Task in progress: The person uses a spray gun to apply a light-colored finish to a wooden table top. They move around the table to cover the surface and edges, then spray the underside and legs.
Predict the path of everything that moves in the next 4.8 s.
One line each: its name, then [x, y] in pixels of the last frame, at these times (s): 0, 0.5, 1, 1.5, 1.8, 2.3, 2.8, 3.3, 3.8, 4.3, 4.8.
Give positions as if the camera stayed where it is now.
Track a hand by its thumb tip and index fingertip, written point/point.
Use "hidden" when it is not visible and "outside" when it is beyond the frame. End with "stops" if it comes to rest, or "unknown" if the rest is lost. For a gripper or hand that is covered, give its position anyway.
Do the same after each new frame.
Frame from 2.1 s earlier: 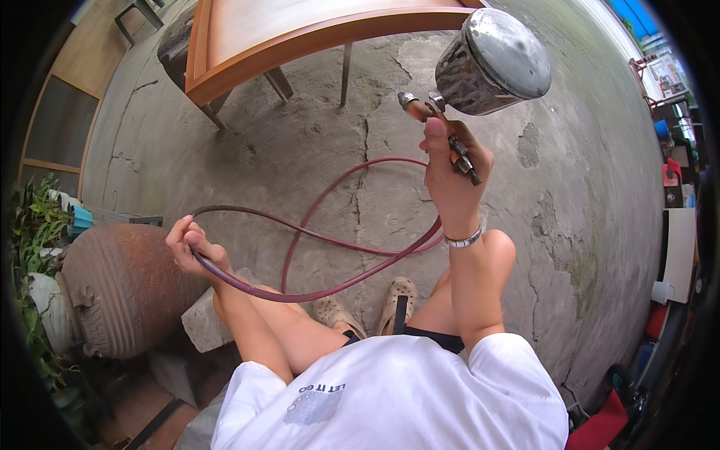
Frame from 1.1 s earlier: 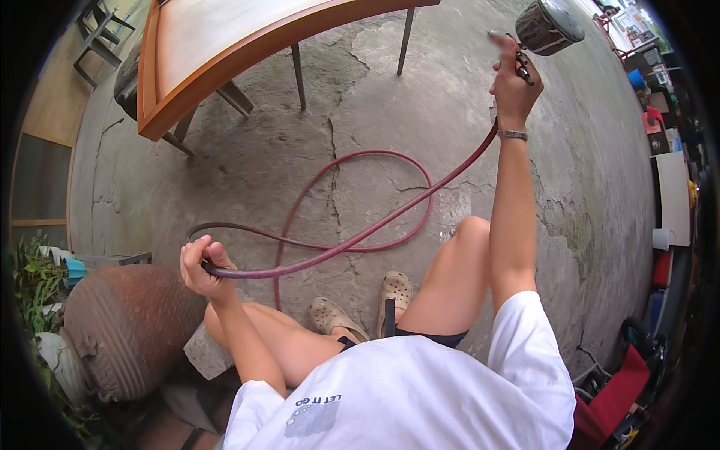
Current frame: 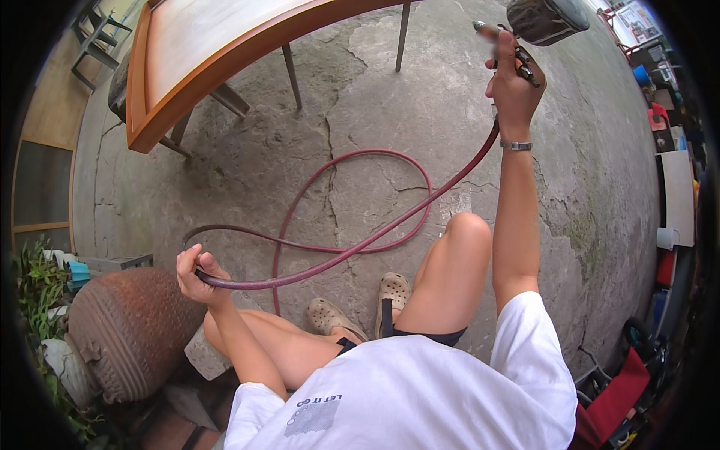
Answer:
metal spray gun with paint cup: [526, 28] [536, 30] [385, 66] [527, 12] [573, 32] [465, 47] [505, 22] [534, 36] [419, 69] [527, 26] [518, 44]
long red air hose: [349, 253] [346, 276] [317, 316] [345, 262] [350, 239] [328, 296] [336, 269] [338, 265] [316, 315] [337, 264] [333, 279]
left hand: [205, 252]/[195, 247] [193, 255]/[186, 245] [177, 268]/[174, 250] [205, 254]/[194, 248] [215, 249]/[203, 244] [185, 263]/[179, 250] [200, 257]/[189, 250] [197, 256]/[188, 249] [181, 268]/[175, 253] [205, 257]/[192, 251] [187, 259]/[179, 250]
right hand: [499, 37]/[491, 40] [512, 36]/[492, 48] [356, 117]/[356, 111] [497, 22]/[487, 35] [543, 21]/[531, 23] [433, 74]/[422, 78] [477, 38]/[467, 45] [511, 37]/[495, 41] [399, 106]/[391, 107] [499, 33]/[488, 35] [496, 52]/[478, 57]

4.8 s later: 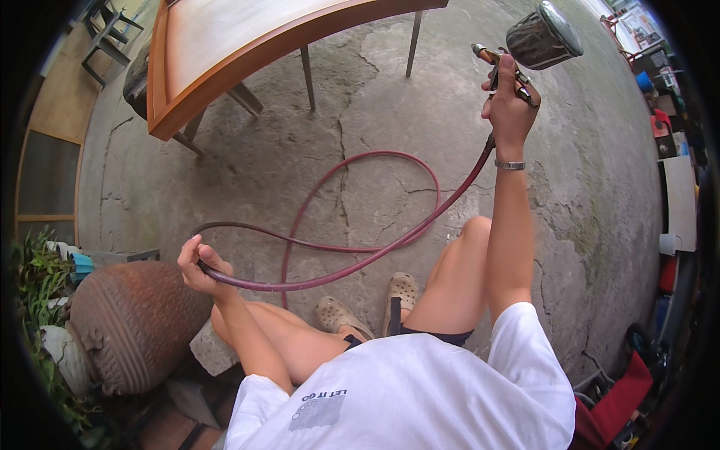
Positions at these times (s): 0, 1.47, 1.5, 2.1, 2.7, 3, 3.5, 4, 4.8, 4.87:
metal spray gun with paint cup: [523, 49] [525, 38] [519, 38] [339, 85] [525, 28] [396, 41] [342, 62] [496, 38] [377, 66] [395, 56]
long red air hose: [349, 270] [344, 277] [343, 276] [297, 324] [315, 280] [293, 310] [288, 314] [306, 286] [291, 301] [293, 296]
left hand: [203, 246]/[195, 238] [201, 247]/[194, 240] [198, 247]/[192, 239] [173, 256]/[172, 244] [184, 245]/[180, 240] [165, 262]/[165, 251] [163, 266]/[163, 253] [173, 256]/[171, 247] stops
right hand: [503, 57]/[487, 62] [503, 45]/[487, 51] [496, 46]/[480, 52] [310, 135]/[324, 125] [482, 36]/[475, 41] [357, 81]/[364, 82] [307, 117]/[323, 117] [449, 56]/[447, 58] [345, 108]/[354, 113] [365, 95]/[371, 100]

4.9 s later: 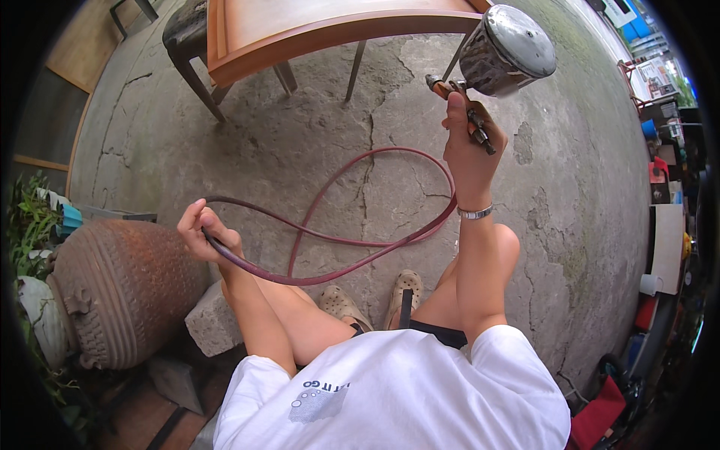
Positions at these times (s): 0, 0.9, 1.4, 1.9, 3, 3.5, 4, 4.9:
metal spray gun with paint cup: [480, 72] [445, 86] [298, 124] [490, 72] [325, 62] [405, 59] [324, 77] [355, 79]
long red air hose: [334, 274] [319, 292] [289, 308] [318, 280] [282, 309] [297, 307] [290, 306] [292, 310]
left hand: [202, 215]/[199, 202] [180, 232]/[181, 215] [167, 249]/[168, 228] [184, 229]/[183, 213] [164, 247]/[167, 229] [169, 238]/[172, 218] stops
right hand: [450, 96]/[447, 102] [406, 118]/[405, 122] [268, 170]/[284, 166] [444, 93]/[441, 90] [296, 115]/[312, 117] [362, 104]/[365, 104] [288, 135]/[306, 132] [314, 135]/[327, 139]

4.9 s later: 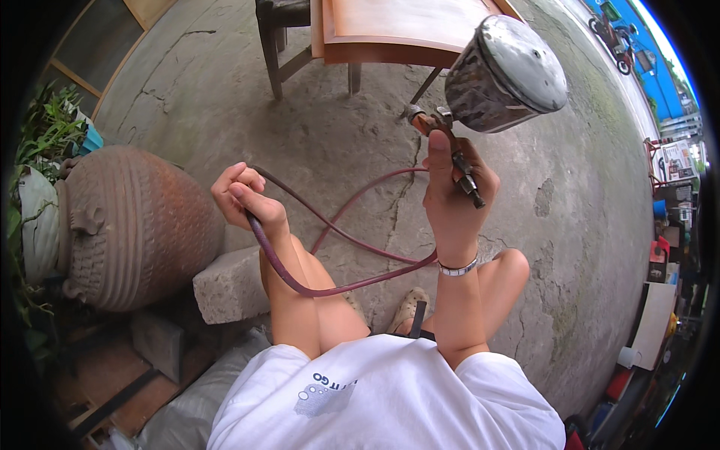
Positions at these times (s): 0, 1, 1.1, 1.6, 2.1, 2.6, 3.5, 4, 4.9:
metal spray gun with paint cup: [472, 103] [432, 110] [398, 115] [450, 106] [552, 131] [505, 122] [474, 106] [562, 133] [545, 139]
long red air hose: [343, 289] [331, 285] [324, 285] [336, 275] [383, 264] [360, 275] [359, 272] [417, 261] [404, 275]
left hand: [232, 185]/[242, 165] [226, 189]/[236, 169] [224, 190]/[233, 170] [232, 187]/[242, 168] [268, 175]/[267, 161] [245, 185]/[250, 168] [250, 188]/[255, 169] [317, 177]/[309, 162] [282, 182]/[282, 165]
right hand: [428, 134]/[430, 142] [390, 141]/[396, 139] [361, 150]/[372, 145] [410, 131]/[418, 138] [525, 139]/[521, 139] [474, 138]/[468, 135] [438, 131]/[443, 138] [541, 139]/[534, 141] [521, 149]/[510, 146]

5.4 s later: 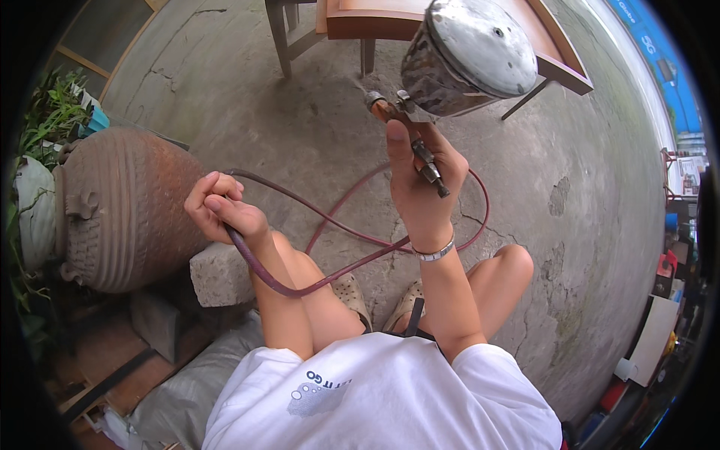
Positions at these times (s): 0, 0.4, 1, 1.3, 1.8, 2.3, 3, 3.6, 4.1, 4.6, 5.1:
metal spray gun with paint cup: [431, 90] [489, 86] [544, 110] [422, 83] [568, 110] [412, 58] [627, 133] [621, 162] [510, 102] [548, 100] [563, 127]
long red air hose: [326, 280] [333, 270] [347, 273] [318, 280] [351, 268] [328, 272] [442, 256] [449, 277] [355, 294] [356, 291] [351, 297]
left hand: [208, 197]/[214, 174] [223, 174]/[230, 154] [231, 168]/[239, 146] [214, 180]/[224, 157] [219, 177]/[227, 155] [209, 159]/[221, 141] [338, 147]/[322, 137] [342, 167]/[325, 146] [230, 197]/[230, 170] [235, 207]/[233, 176] [229, 220]/[223, 185]
right hand: [387, 126]/[395, 134] [443, 110]/[446, 116] [506, 123]/[497, 120] [370, 127]/[382, 125] [523, 111]/[513, 108] [370, 108]/[387, 116] [608, 133]/[595, 133] [608, 162]/[593, 156] [465, 130]/[467, 137] [509, 117]/[503, 112] [528, 140]/[517, 134]

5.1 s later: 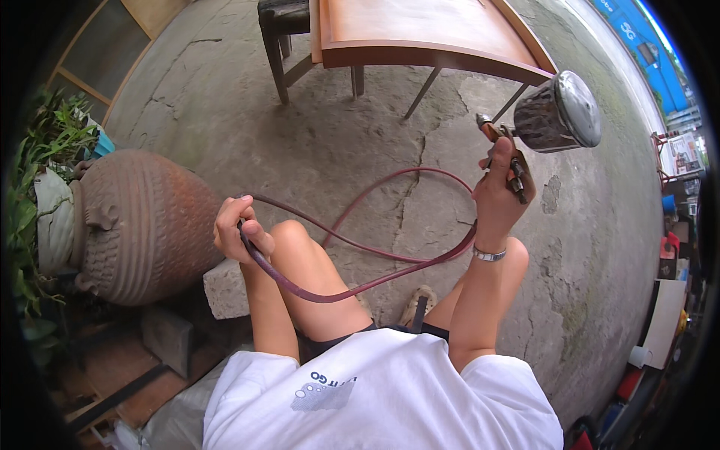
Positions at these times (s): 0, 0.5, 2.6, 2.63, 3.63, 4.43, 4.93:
metal spray gun with paint cup: [531, 124] [390, 133] [431, 107] [448, 107] [493, 71] [635, 154] [518, 98]
long red air hose: [360, 288] [332, 304] [334, 303] [334, 303] [362, 296] [467, 262] [389, 309]
left hand: [251, 223]/[243, 195] [239, 236]/[235, 205] [235, 245]/[229, 217] [237, 245]/[231, 216] [262, 233]/[252, 205] [373, 208]/[348, 195] [280, 228]/[267, 202]
right hand: [501, 139]/[492, 136] [370, 165]/[375, 160] [393, 148]/[403, 152] [410, 143]/[418, 147] [458, 93]/[460, 105] [619, 140]/[610, 140] [486, 122]/[481, 125]

